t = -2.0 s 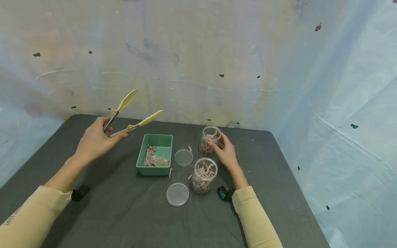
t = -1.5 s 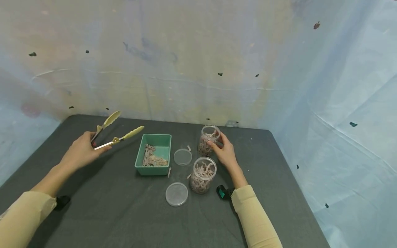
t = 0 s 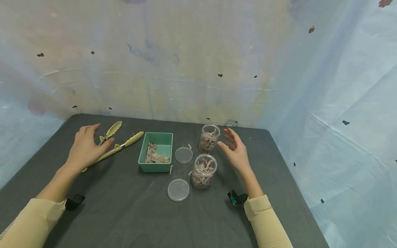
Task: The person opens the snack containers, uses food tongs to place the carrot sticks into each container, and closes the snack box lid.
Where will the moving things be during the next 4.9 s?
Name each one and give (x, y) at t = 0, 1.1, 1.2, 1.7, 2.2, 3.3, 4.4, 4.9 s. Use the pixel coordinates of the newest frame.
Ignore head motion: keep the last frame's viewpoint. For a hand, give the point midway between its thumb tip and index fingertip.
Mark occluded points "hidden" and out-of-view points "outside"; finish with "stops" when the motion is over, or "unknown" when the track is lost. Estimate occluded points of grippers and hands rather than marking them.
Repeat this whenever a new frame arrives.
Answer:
clear round plastic lid: (179, 190) (180, 191) (179, 191) (178, 186) (188, 158) (205, 163) stops
left hand: (103, 132) (179, 195) (179, 195) (179, 188) (190, 161) (207, 165) (206, 164) (205, 163)
right hand: (220, 134) (203, 170) stops

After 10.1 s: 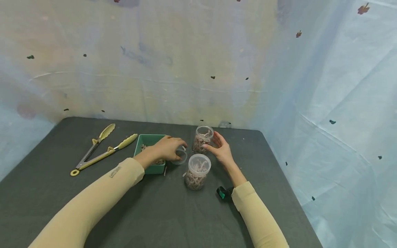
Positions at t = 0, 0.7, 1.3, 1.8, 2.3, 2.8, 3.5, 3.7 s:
clear round plastic lid: (179, 156) (179, 156) (190, 133) (203, 127) (205, 129) stops
left hand: (181, 154) (179, 159) (192, 133) (205, 128) stops

